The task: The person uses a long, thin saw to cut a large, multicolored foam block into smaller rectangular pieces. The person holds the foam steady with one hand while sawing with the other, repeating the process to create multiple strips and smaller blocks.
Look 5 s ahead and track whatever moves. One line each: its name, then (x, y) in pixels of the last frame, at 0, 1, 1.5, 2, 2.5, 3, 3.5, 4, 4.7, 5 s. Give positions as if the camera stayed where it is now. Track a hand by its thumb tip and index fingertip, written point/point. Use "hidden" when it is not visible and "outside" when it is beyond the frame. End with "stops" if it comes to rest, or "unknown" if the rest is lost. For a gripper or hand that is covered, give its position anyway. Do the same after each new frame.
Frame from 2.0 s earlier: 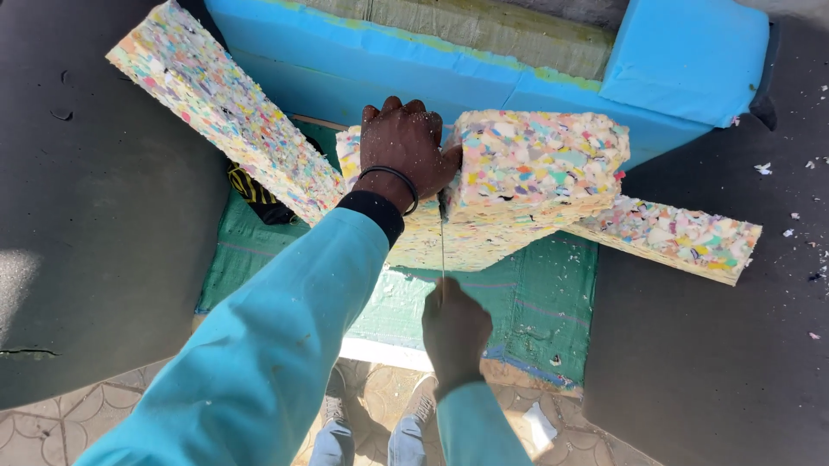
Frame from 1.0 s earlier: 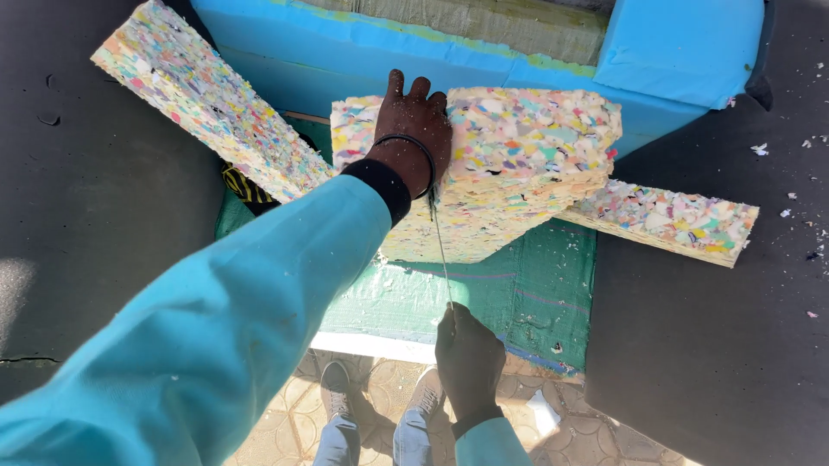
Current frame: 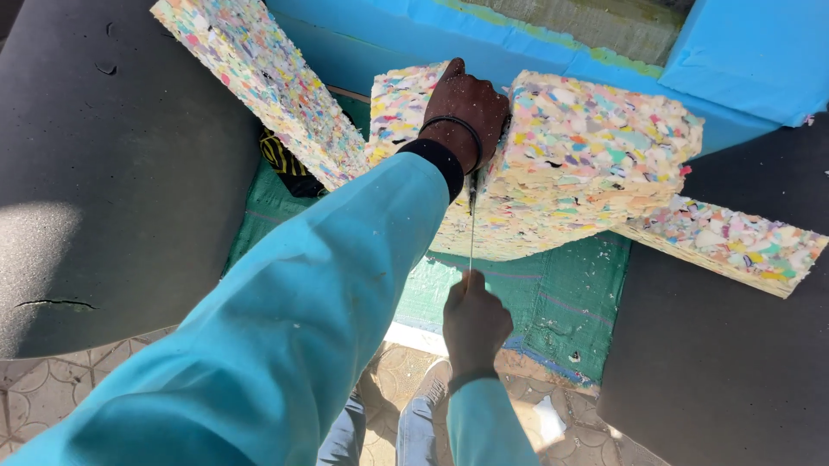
long thin saw blade: (471, 230) (468, 252) (464, 251) (460, 270) (460, 243) (463, 250) (463, 245) (461, 246) (462, 247) (460, 257)
large multicolored foam block: (583, 162) (587, 154) (589, 160) (574, 153) (584, 152) (594, 158) (593, 158) (593, 157) (602, 175) (600, 166)
multicolored foam strip: (399, 116) (383, 114) (374, 124) (369, 128) (366, 127) (359, 139) (349, 147) (343, 143) stops
left hand: (488, 125)/(486, 136) (508, 131)/(467, 124) (513, 131)/(458, 134) (466, 172)/(465, 174) (484, 184)/(468, 177) (493, 178)/(464, 176) (507, 175)/(459, 178) (505, 170)/(452, 185) (499, 182)/(470, 182) (499, 169)/(467, 184)
right hand: (465, 282)/(468, 279) (463, 315)/(462, 318) (459, 308)/(461, 311) (460, 342)/(458, 336) (455, 285)/(455, 291) (458, 286)/(459, 294) (458, 275)/(460, 282) (457, 277)/(459, 282) (455, 283)/(456, 288) (455, 295)/(460, 300)

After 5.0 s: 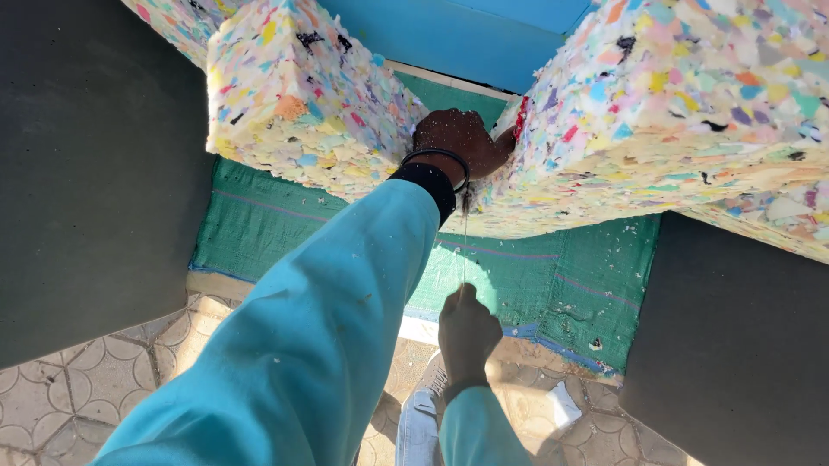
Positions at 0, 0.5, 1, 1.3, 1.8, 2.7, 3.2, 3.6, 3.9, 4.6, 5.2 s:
long thin saw blade: (465, 243) (464, 242) (461, 240) (457, 262) (461, 226) (457, 268) (461, 214) (458, 233) (452, 269) (460, 221) (454, 242)
large multicolored foam block: (654, 119) (644, 128) (638, 141) (634, 136) (616, 147) (605, 128) (604, 152) (597, 144) (592, 144) (587, 159) (576, 170)
multicolored foam strip: (304, 97) (299, 109) (297, 122) (309, 109) (286, 130) (292, 124) (316, 144) (312, 143) (310, 137) (303, 153) (314, 157)
left hand: (515, 130)/(473, 152) (526, 140)/(466, 169) (525, 147)/(463, 180) (508, 136)/(464, 175) (510, 169)/(463, 179) (512, 160)/(454, 178) (521, 175)/(462, 171) (526, 171)/(465, 170) (511, 162)/(475, 167) (490, 177)/(492, 167) (487, 187)/(494, 168)
right hand: (461, 289)/(466, 294) (460, 282)/(462, 290) (456, 277)/(459, 277) (451, 319)/(451, 319) (458, 252)/(460, 264) (452, 330)/(450, 337) (460, 229)/(460, 237) (457, 263)/(457, 272) (450, 317)/(452, 320) (455, 238)/(458, 245) (450, 259)/(450, 271)

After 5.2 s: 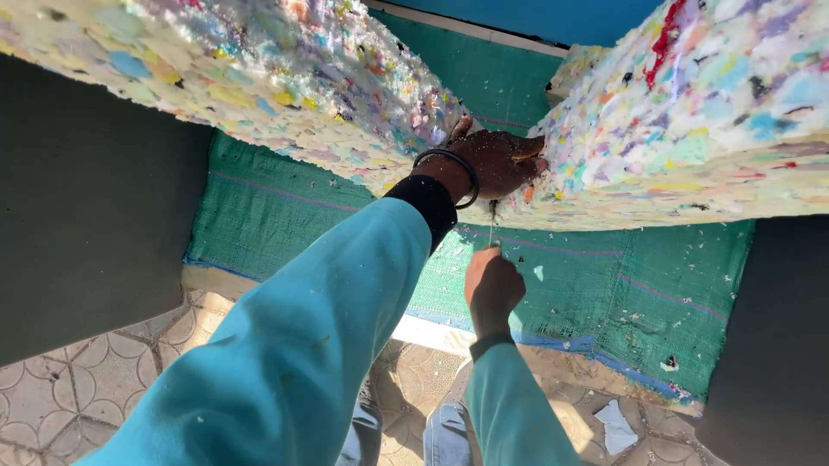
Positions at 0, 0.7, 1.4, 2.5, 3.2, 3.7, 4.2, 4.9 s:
long thin saw blade: (492, 227) (484, 266) (483, 233) hidden (485, 267) (468, 314) (598, 292) hidden
large multicolored foam block: (680, 123) (677, 114) (675, 151) (650, 140) (654, 124) (661, 115) outside outside
multicolored foam strip: (278, 78) (317, 85) (333, 82) outside stops
left hand: (545, 152)/(552, 127) (520, 159)/(541, 129) (538, 183)/(539, 125) (543, 222)/(527, 139) (542, 202)/(530, 139) (535, 213)/(516, 143) outside outside
right hand: (487, 248)/(486, 263) (472, 325)/(476, 330) (470, 259)/(471, 272) (485, 235)/(479, 242) (477, 279)/(473, 290) (451, 357)/(452, 374) unknown

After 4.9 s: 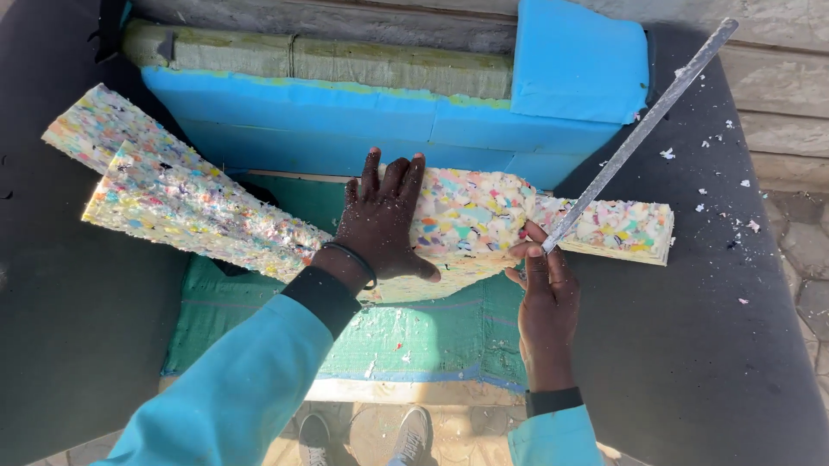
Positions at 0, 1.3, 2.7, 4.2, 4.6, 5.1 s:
long thin saw blade: (641, 132) (434, 146) (450, 294) (431, 228) (432, 272) (418, 256)
large multicolored foam block: (453, 227) (457, 220) (447, 217) (440, 205) (422, 207) (413, 200)
left hand: (426, 276)/(420, 162) (434, 262)/(423, 178) (463, 214)/(418, 153) (455, 188)/(393, 158) (418, 175)/(415, 173) (409, 180)/(397, 182)
right hand: (536, 250)/(524, 229) (463, 208)/(451, 177) (450, 366)/(448, 351) (437, 265)/(438, 265) (443, 321)/(443, 320) (425, 297)/(426, 301)

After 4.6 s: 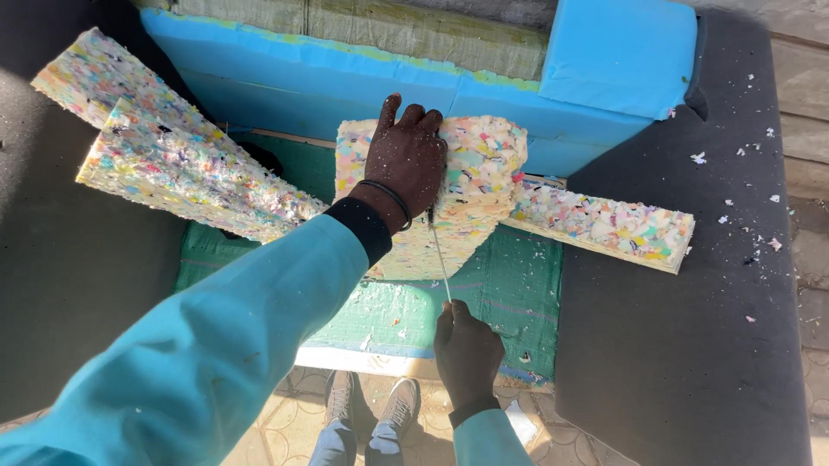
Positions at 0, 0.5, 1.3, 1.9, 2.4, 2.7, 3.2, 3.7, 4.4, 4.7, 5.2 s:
long thin saw blade: (440, 259) (428, 243) (449, 250) (443, 274) (433, 267) (442, 232) (448, 242) (442, 282) (437, 260) (436, 265) (437, 241)
large multicolored foam block: (438, 194) (429, 184) (456, 192) (447, 189) (451, 191) (468, 191) (477, 202) (464, 213) (455, 217) stops
left hand: (438, 160)/(435, 157) (427, 162)/(413, 163) (466, 171)/(447, 142) (465, 171)/(416, 166) (446, 178)/(445, 170) (462, 181)/(450, 186) (498, 200)/(476, 178) (499, 202)/(455, 209) (500, 206)/(471, 185) (492, 197)/(468, 180) (495, 198)/(478, 182)
right hand: (447, 310)/(446, 308) (432, 287)/(432, 290) (446, 282)/(449, 289) (450, 339)/(451, 338) (433, 319)/(434, 328) (440, 251)/(441, 265) (445, 268)/(446, 275) (437, 331)/(437, 339) (437, 292)/(437, 305) (432, 303)/(433, 315) (436, 284)/(436, 294)

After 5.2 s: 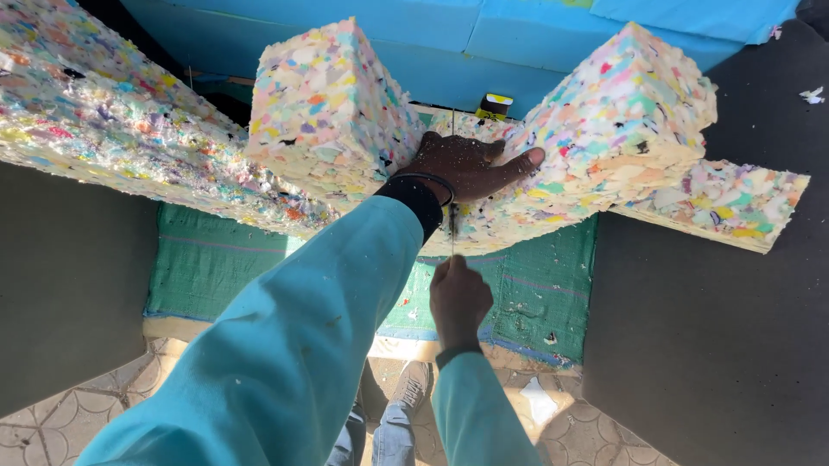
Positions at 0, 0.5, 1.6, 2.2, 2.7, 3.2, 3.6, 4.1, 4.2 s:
long thin saw blade: (452, 214) (446, 273) (443, 286) (441, 254) (445, 245) (442, 280) stops
large multicolored foam block: (479, 188) (481, 181) (481, 194) (473, 212) (474, 212) (478, 199) stops
left hand: (539, 162)/(508, 138) (486, 171)/(478, 151) (512, 181)/(484, 173) (514, 198)/(481, 178) (511, 195)/(482, 175) (475, 182)/(475, 178) (475, 183)/(472, 165) (475, 182)/(471, 166) (472, 184)/(467, 173)
right hand: (451, 265)/(451, 277) (445, 339)/(443, 344) (437, 348)/(438, 352) (441, 280)/(441, 289) (444, 271)/(444, 283) (440, 338)/(442, 336) stops

